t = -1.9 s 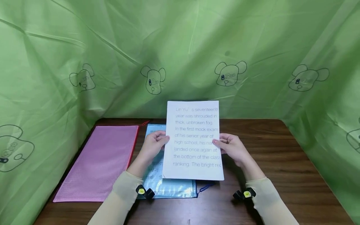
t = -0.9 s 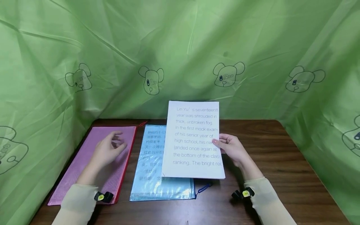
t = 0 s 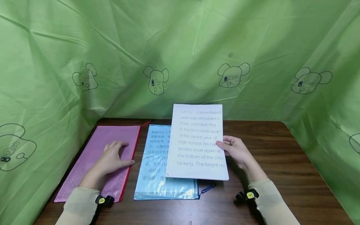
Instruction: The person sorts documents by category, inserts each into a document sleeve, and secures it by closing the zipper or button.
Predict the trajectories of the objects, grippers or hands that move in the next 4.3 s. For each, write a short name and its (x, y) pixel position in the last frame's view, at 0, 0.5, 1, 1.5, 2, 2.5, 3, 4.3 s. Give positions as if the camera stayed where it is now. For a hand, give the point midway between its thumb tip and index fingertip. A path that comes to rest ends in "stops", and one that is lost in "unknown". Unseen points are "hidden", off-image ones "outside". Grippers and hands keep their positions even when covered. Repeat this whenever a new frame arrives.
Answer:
left hand: (129, 154) (128, 156) (128, 157) (126, 156) (124, 155) (125, 156) (127, 157) (120, 157)

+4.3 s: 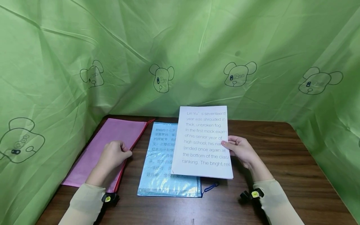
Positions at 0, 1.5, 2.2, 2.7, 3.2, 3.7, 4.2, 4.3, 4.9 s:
left hand: (125, 154) (127, 155) (124, 152) (126, 152) (128, 153) (128, 154) (127, 156) (127, 157) (124, 144)

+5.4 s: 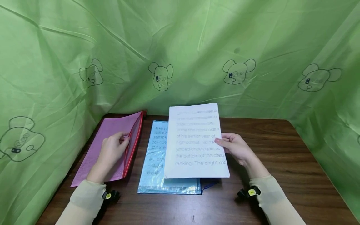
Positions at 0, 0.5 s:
white printed paper stack: (195, 141) (168, 148)
right hand: (214, 140) (187, 141)

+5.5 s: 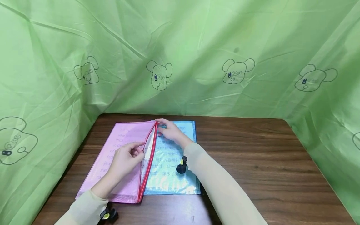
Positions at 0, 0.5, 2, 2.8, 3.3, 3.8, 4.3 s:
left hand: (140, 150) (139, 149) (150, 121) (146, 121) (146, 121) (141, 115) (134, 111)
right hand: (156, 124) (157, 127) (157, 127) (160, 131) (159, 136) (156, 154) (161, 177)

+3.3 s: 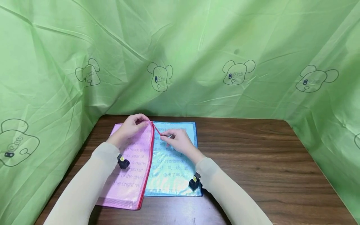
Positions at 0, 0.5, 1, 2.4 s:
left hand: (146, 122) (142, 116) (135, 112) (131, 113)
right hand: (159, 137) (157, 155) (162, 178) (169, 192)

